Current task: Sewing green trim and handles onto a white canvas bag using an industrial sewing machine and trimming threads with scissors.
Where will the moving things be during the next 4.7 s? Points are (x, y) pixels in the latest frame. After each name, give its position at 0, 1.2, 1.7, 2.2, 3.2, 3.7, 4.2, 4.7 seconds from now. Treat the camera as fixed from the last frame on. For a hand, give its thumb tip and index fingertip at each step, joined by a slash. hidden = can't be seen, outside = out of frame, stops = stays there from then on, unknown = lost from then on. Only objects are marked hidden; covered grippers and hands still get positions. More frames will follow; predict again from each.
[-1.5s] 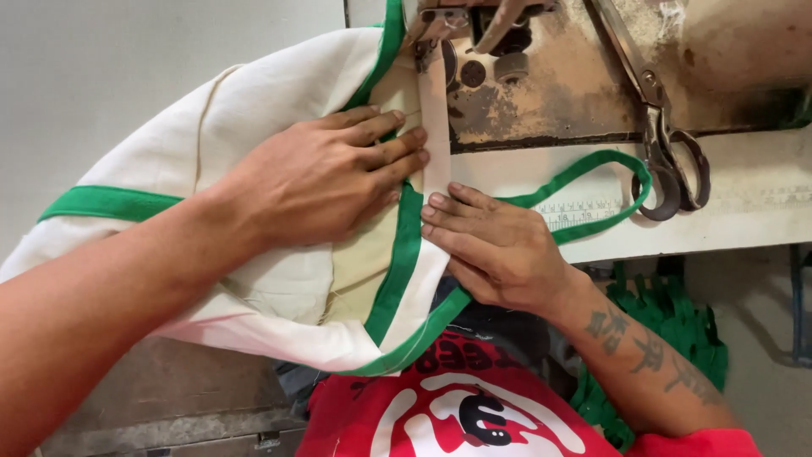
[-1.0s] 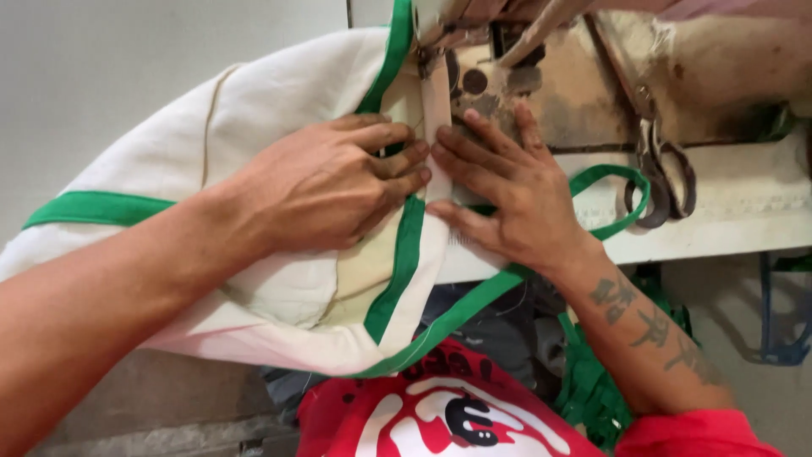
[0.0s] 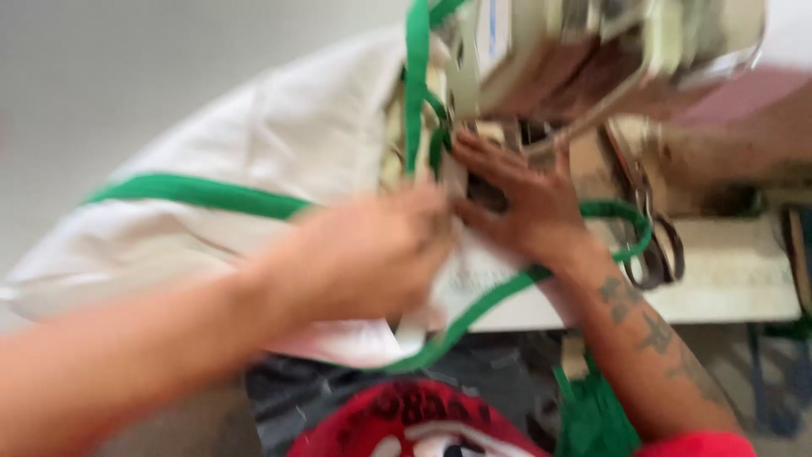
white canvas bag with green handles: (266, 203) (299, 243) (300, 232) (297, 217) (288, 193) (298, 187) (296, 181) (310, 181)
left hand: (439, 294)/(424, 243) (428, 229)/(451, 168) (406, 220)/(455, 178) (444, 135)/(444, 101) (415, 137)/(449, 89) (442, 176)/(444, 92) (447, 179)/(443, 89) (453, 166)/(443, 78)
right hand: (453, 205)/(451, 144) (465, 248)/(450, 231) (470, 240)/(446, 222) (456, 245)/(445, 217) (464, 222)/(449, 204) (463, 232)/(449, 198) (459, 230)/(451, 206) (703, 209)/(732, 202)

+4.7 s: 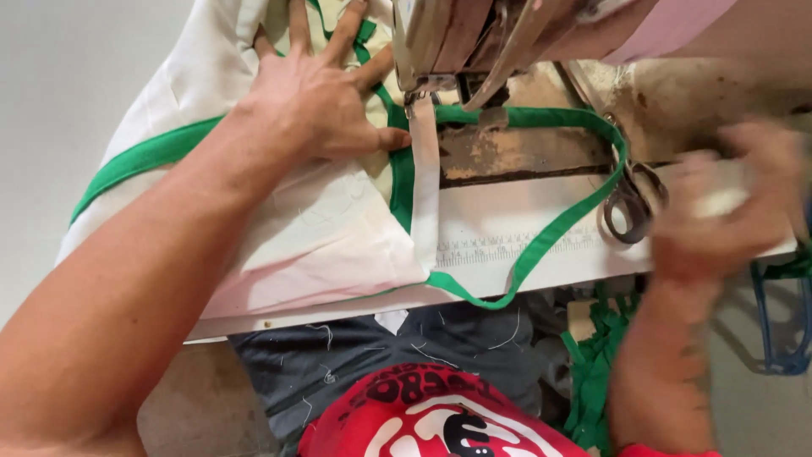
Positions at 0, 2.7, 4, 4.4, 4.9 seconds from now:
white canvas bag with green handles: (273, 171) (172, 296) (194, 299) (185, 298) (188, 347)
large metal scissors: (614, 150) (614, 150) (467, 285) (506, 321) (440, 293)
left hand: (414, 138)/(395, 49) (357, 312)/(333, 198) (347, 237)/(346, 253) (339, 292)/(390, 176) (318, 355)/(283, 380)
right hand: (673, 150)/(701, 138) (602, 67)/(671, 43) (408, 274)/(453, 295) (429, 362)/(466, 359) (422, 313)/(472, 289)

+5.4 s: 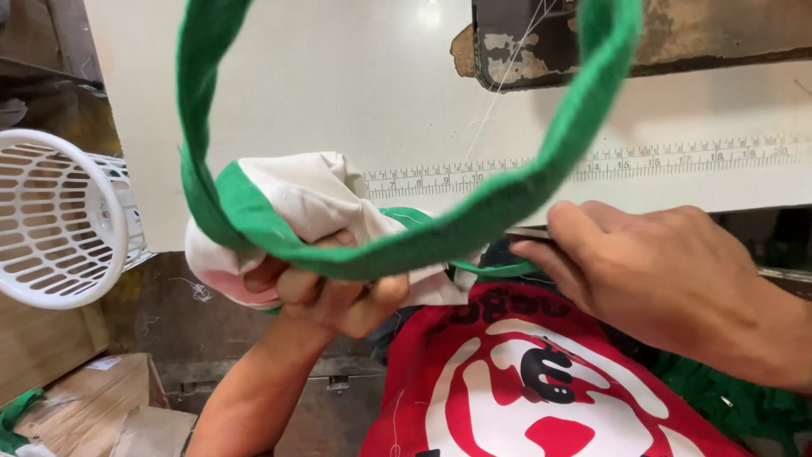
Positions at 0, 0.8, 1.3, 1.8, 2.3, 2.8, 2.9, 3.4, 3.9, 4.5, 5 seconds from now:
white canvas bag with green handles: (311, 228) (316, 230) (317, 232) (310, 233) (310, 231) (328, 204) (321, 214) (309, 236) (303, 286) hidden hidden
large metal scissors: (622, 248) (590, 248) (611, 214) (574, 201) (579, 182) outside outside (768, 19) stops
left hand: (397, 243)/(386, 278) (421, 241)/(390, 223) (428, 214)/(418, 208) (393, 233)/(390, 220) (395, 238)/(391, 228) (291, 136)/(276, 51) (306, 97)/outside (255, 83)/(245, 91) outside unknown
right hand: (521, 263)/(587, 250) (512, 265)/(551, 253) (539, 229)/(591, 215) (498, 225)/(529, 225) (456, 216)/(465, 211) outside (697, 14)/outside (302, 169)/(299, 68) (185, 55)/(198, 1) unknown

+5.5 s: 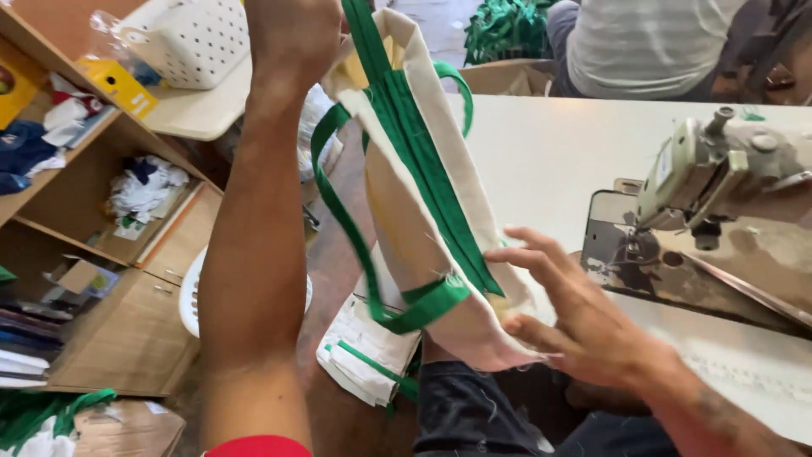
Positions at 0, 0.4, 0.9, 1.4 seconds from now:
white canvas bag with green handles: (431, 209) (390, 210) (439, 274) (439, 271)
left hand: outside/(319, 27) (359, 68)/(334, 72) (432, 153)/(412, 129) (419, 226)/(399, 193)
right hand: (506, 322)/(487, 262) (453, 298)/(452, 256) (545, 394)/(552, 368) (458, 237)/(473, 196)

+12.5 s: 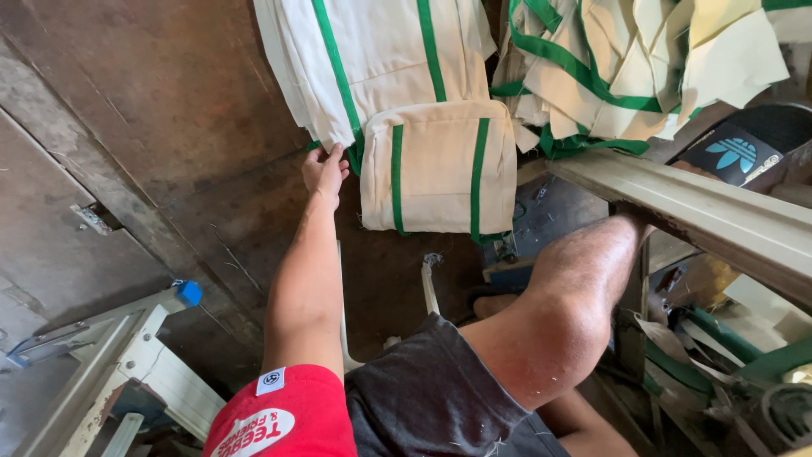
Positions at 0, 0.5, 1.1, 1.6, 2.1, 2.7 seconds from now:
white canvas bag with green handles: (438, 168) (438, 168) (437, 167) (441, 174) (454, 208) (427, 282)
left hand: (341, 142)/(327, 146) (341, 143)/(326, 147) (394, 209)/(368, 195) (388, 177)/(379, 179) (400, 201)/(415, 198) (411, 312)/(413, 303)

